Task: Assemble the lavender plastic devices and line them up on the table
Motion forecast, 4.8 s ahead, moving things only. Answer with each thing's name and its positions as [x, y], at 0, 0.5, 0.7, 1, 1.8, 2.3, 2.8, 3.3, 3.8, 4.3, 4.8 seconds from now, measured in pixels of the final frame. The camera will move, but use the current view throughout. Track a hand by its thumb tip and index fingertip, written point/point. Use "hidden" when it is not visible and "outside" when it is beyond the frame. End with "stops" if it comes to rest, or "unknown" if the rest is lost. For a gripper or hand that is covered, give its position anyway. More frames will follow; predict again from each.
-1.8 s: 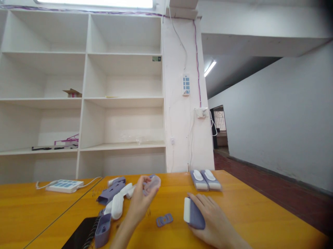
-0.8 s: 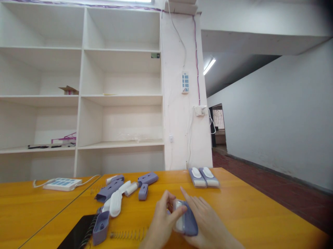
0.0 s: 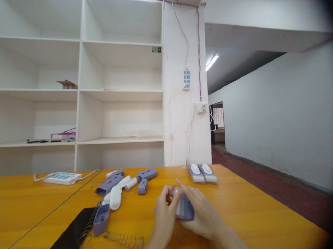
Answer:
lavender device body with white end: [185, 206] [206, 199] [198, 205] [182, 202] [186, 203] [188, 201] [187, 197] stops
clear plastic cap: [177, 203] [183, 211] [185, 214] [190, 220] [187, 225] stops
small flat lavender plate: [161, 211] [161, 211] [161, 211] [161, 211] [161, 211] [161, 210] [147, 185] [156, 191] [152, 188] [158, 191] [165, 189]
metal coil spring: [124, 239] [124, 239] [124, 239] [124, 239] [124, 239] [124, 239] [124, 239] [151, 221] [165, 203] [161, 203] [170, 202]
left hand: [181, 190]/[179, 197] [202, 237]/[190, 196] [200, 224]/[193, 198] [183, 198]/[179, 189] [139, 211]/[142, 198] [160, 216]/[160, 204] [150, 188]/[151, 194] [161, 191]/[158, 197] [158, 184]/[157, 183] [160, 186]/[161, 181] [167, 187]/[169, 185]
right hand: [181, 218]/[178, 182] [213, 179]/[205, 187] [205, 186]/[199, 198] [194, 189]/[194, 183] [183, 208]/[184, 188] [185, 204]/[188, 185] [148, 239]/[146, 234] [150, 219]/[151, 215] [161, 198]/[161, 203] [163, 205]/[160, 193] [163, 202]/[164, 200]

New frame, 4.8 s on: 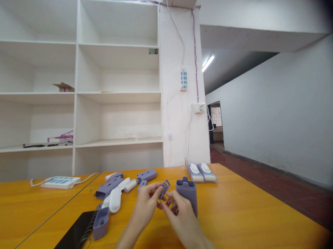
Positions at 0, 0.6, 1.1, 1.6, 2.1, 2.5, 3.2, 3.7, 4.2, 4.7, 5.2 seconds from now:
small flat lavender plate: [163, 190] [165, 192] [166, 192] [160, 199] [150, 223] [149, 224] [150, 224] [149, 224] [151, 223] [149, 224] [146, 225]
left hand: [166, 187]/[168, 185] [164, 190]/[166, 186] [167, 196]/[171, 188] [158, 207]/[163, 195] [154, 231]/[159, 214] [153, 231]/[157, 216] [154, 231]/[158, 217] [154, 234]/[157, 220] [154, 232]/[157, 215] [152, 231]/[158, 215] [147, 229]/[152, 221]
right hand: [163, 202]/[163, 200] [164, 198]/[165, 200] [166, 197]/[169, 201] [161, 209]/[164, 211] [155, 231]/[155, 229] [154, 232]/[154, 232] [156, 232]/[156, 233] [155, 232]/[156, 233] [156, 229]/[157, 231] [155, 231]/[155, 233] [152, 236]/[151, 236]

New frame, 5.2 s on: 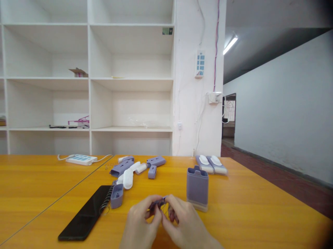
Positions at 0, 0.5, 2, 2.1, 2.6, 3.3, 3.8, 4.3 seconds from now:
small flat lavender plate: [159, 203] [157, 205] [158, 202] [159, 203] [160, 208] [162, 210] [165, 210] [163, 213]
metal coil spring: hidden hidden [160, 201] [161, 200] [159, 188] [161, 193] [164, 187] [162, 188]
left hand: [160, 207]/[165, 201] [158, 206]/[161, 202] [158, 196]/[158, 193] [158, 198]/[157, 195] [156, 201]/[156, 201] [149, 212]/[155, 214] [152, 212]/[159, 214] [153, 217]/[161, 217]
right hand: [165, 214]/[164, 213] [163, 216]/[159, 209] [170, 200]/[166, 190] [168, 207]/[161, 193] [159, 215]/[158, 209] [167, 216]/[165, 216] [171, 213]/[165, 212] [171, 213]/[164, 214]

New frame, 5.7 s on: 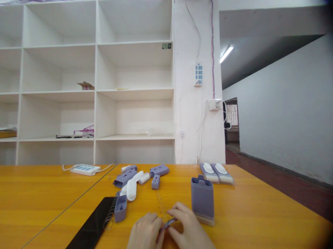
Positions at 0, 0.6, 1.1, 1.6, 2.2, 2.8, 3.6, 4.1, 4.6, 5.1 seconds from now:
small flat lavender plate: [170, 223] [170, 215] [174, 215] [174, 220] [176, 217] [177, 222] [180, 220] [180, 219] [180, 218] [182, 218]
metal coil spring: [161, 205] [161, 201] [168, 194] [169, 191] [171, 188] [170, 203] [166, 196] [164, 193] [168, 191] [167, 201]
short lavender end cap: [156, 182] [156, 182] [156, 182] [156, 182] [156, 182] [156, 182] [155, 202] [165, 215] [165, 214] [154, 199]
metal coil spring: [111, 211] [111, 211] hidden hidden [82, 211] [101, 185] stops
left hand: [156, 226]/[161, 230] [161, 224]/[166, 222] [140, 178]/[142, 179] [135, 172]/[138, 167] [132, 179]/[127, 181] [155, 191]/[156, 179] [158, 187]/[154, 189] [169, 202]/[163, 211] [167, 225]/[167, 213] [156, 199]/[157, 189]
right hand: [173, 228]/[165, 216] [172, 214]/[169, 207] [174, 209]/[173, 204] [172, 209]/[170, 208] [174, 202]/[169, 210] [177, 196]/[170, 210] [176, 198]/[172, 208] stops

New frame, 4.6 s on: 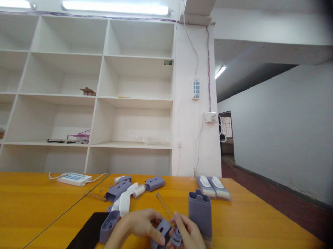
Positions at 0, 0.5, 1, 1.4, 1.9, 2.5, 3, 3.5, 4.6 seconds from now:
small flat lavender plate: [177, 237] [180, 238] [182, 237] [182, 236] [183, 236] [183, 231] [182, 231] [185, 229] [171, 230]
metal coil spring: [165, 206] [164, 218] [161, 218] [163, 218] [164, 216] [167, 214] [164, 212] [170, 212] [162, 211]
short lavender end cap: [161, 233] [150, 215] [146, 204] [150, 205] [151, 205] [155, 203] [157, 200] [161, 202] [153, 190]
left hand: [164, 245]/[164, 231] [153, 215]/[153, 204] [149, 189]/[153, 193] [154, 190]/[158, 195] [156, 189]/[159, 194] [159, 189]/[161, 193] [159, 187]/[161, 186] [165, 190]/[166, 190] [158, 184]/[154, 184]
right hand: [175, 213]/[171, 224] [174, 214]/[171, 226] [172, 215]/[174, 230] [173, 214]/[175, 231] [173, 213]/[175, 229] [176, 210]/[177, 227] [171, 217]/[171, 225] [175, 216]/[174, 222] [163, 230]/[172, 210]

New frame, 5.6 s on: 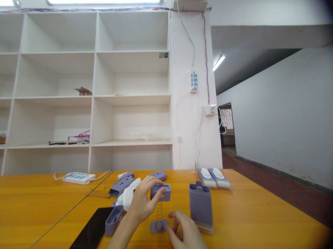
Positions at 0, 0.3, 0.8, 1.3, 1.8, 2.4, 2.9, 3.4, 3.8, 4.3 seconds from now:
small flat lavender plate: [159, 226] [159, 226] [159, 226] [160, 215] [172, 227] [196, 178] [198, 188] [194, 187] [197, 189] hidden
metal coil spring: [160, 211] [159, 212] [162, 211] [160, 199] [169, 206] [198, 160] [198, 169] [196, 169] [198, 171] [199, 180]
short lavender end cap: [161, 192] [161, 192] [166, 191] [161, 180] [163, 180] [201, 145] [199, 152] [198, 153] [200, 154] [200, 168]
left hand: [164, 188]/[166, 186] [164, 190]/[165, 186] [165, 192]/[165, 186] [157, 179]/[156, 177] [160, 182]/[160, 178] [163, 189]/[164, 181] [166, 194]/[165, 187] [167, 197]/[166, 190] [167, 198]/[166, 191] [170, 198]/[169, 190]
right hand: [170, 226]/[168, 220] [169, 224]/[169, 216] [169, 223]/[169, 216] [172, 219]/[169, 226] [166, 184]/[166, 170] [202, 145]/[201, 141] [202, 153]/[201, 148] [201, 154]/[199, 148] [203, 155]/[201, 149] [203, 168]/[200, 161]

